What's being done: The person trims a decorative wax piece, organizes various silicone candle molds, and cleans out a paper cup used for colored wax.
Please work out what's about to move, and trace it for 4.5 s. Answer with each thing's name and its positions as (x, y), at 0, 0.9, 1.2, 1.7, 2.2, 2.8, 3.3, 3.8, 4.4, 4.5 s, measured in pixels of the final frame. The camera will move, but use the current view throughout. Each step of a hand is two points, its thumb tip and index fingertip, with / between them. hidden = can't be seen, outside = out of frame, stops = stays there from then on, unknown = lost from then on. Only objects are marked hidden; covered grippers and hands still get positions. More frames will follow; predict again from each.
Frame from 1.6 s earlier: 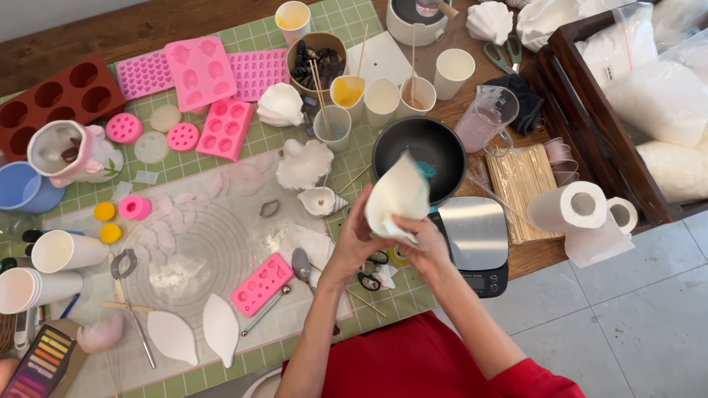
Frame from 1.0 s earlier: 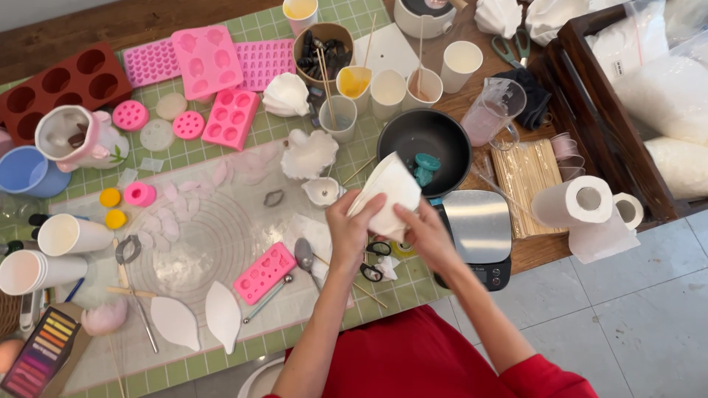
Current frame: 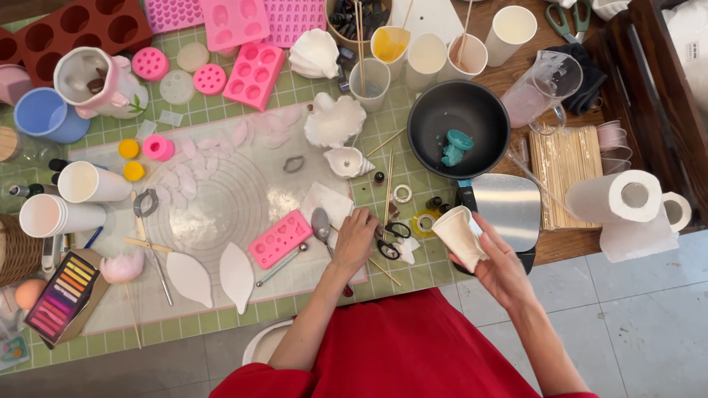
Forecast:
white paper cup with folded paper towel: (460, 237) (465, 247) (469, 239) (474, 241) (463, 259) (445, 287) (469, 272) (479, 268) (477, 259) (479, 256)
black-handled scissors: (387, 239) (387, 239) (387, 239) (387, 239) (387, 239) (387, 239) (387, 239) (332, 209) (380, 228) (380, 228)
pair of wooden skewers: (388, 193) (388, 193) (390, 191) (380, 198) (349, 146) (376, 142) (372, 160) stops
left hand: (364, 240)/(376, 225) (395, 231)/(378, 222) (380, 230)/(372, 228) (373, 234)/(367, 234) (332, 182)/(330, 183) (356, 166)/(361, 162) (323, 176)/(327, 168) (327, 227)/(320, 208) (378, 237)/(371, 241) (349, 234)/(347, 227)
right hand: (483, 234)/(472, 216) (516, 241)/(464, 234) (537, 248)/(466, 226) (492, 237)/(467, 232) (477, 258)/(458, 251) (456, 287)/(443, 281) (477, 272)/(460, 265) (490, 263)/(472, 265) (486, 253)/(468, 257) (486, 250)/(466, 256)

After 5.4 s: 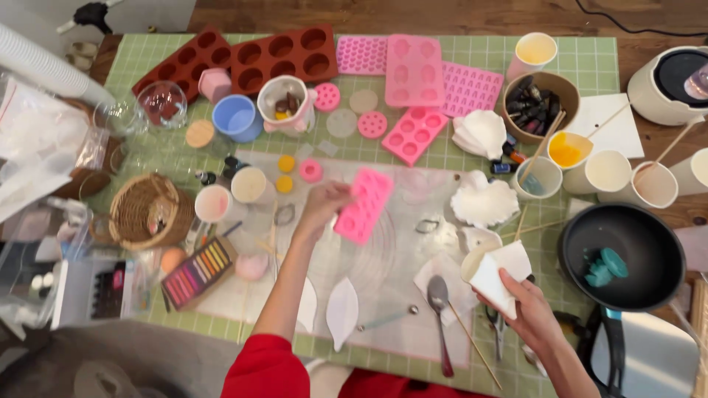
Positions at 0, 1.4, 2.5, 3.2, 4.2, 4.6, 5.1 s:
white paper cup with folded paper towel: (496, 273) (534, 316) (543, 350) (531, 331) stops
small pink rectangular silicone mold: (364, 206) (357, 111) stops
white leaf-shaped mold: (342, 312) (342, 312) (342, 312) (286, 325) (266, 324) stops
left hand: (358, 204)/(358, 197) (397, 280)/(397, 276) (410, 307)/(410, 303) (288, 309)/(278, 296) (344, 314)/(344, 307) (351, 293)/(351, 277) (354, 287)/(353, 273)
right hand: (507, 271)/(489, 267) (544, 319)/(523, 313) (550, 355)/(535, 341) (537, 332)/(521, 321) (533, 328)/(517, 318) (539, 332)/(525, 321) (536, 333)/(521, 322)

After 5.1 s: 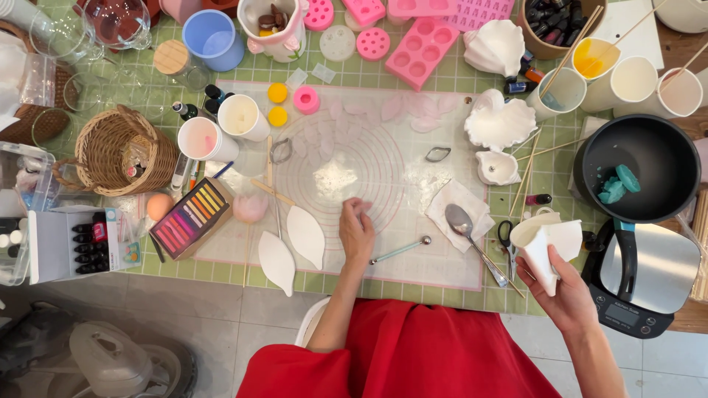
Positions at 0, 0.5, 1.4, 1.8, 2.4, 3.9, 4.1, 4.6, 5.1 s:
white paper cup with folded paper towel: (544, 247) (547, 248) (549, 249) (550, 252) (551, 250) (545, 267) (537, 264) (550, 270) (559, 273)
metal spoon: (473, 243) (473, 243) (473, 243) (473, 243) (473, 243) (473, 243) (473, 243) (473, 243) (488, 232)
left hand: (361, 217)/(359, 202) (389, 202)/(383, 177) (424, 189)/(429, 174) (424, 190)/(430, 173) (433, 187)/(428, 175) (542, 258)/(534, 247) (502, 236)/(496, 232) (475, 245)/(489, 240) (478, 246)/(486, 241)
right hand: (555, 247)/(536, 238) (556, 250)/(538, 241) (559, 252)/(539, 241) (562, 254)/(541, 246) (564, 253)/(541, 244) (550, 267)/(533, 255) (542, 269)/(531, 259) (554, 273)/(543, 263) (564, 277)/(552, 262)

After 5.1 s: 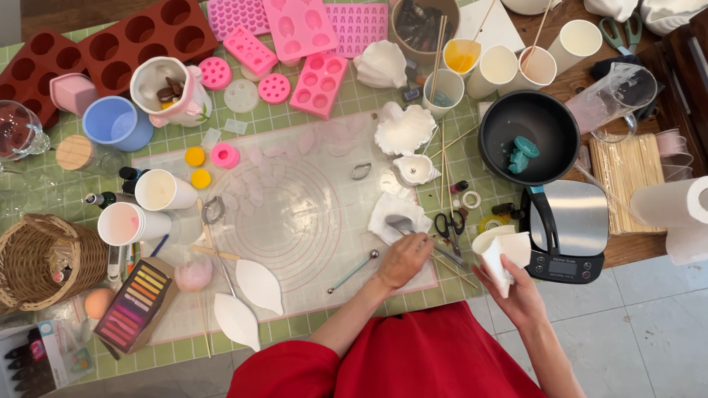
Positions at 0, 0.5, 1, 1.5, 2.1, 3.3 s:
white paper cup with folded paper towel: (501, 254) (451, 235) (451, 234) (458, 236) (464, 225) (455, 218)
metal spoon: (421, 238) (344, 219) (386, 236) (429, 282) (425, 269) (421, 267)
left hand: (425, 252)/(430, 245) (340, 218)/(341, 213) (386, 255)/(397, 242) (425, 295)/(447, 286) (420, 291)/(434, 280) (387, 230)/(387, 216)
right hand: (505, 256)/(494, 246) (453, 237)/(442, 234) (456, 234)/(443, 229) (460, 238)/(450, 231) (469, 224)/(460, 219) (455, 217)/(453, 213)

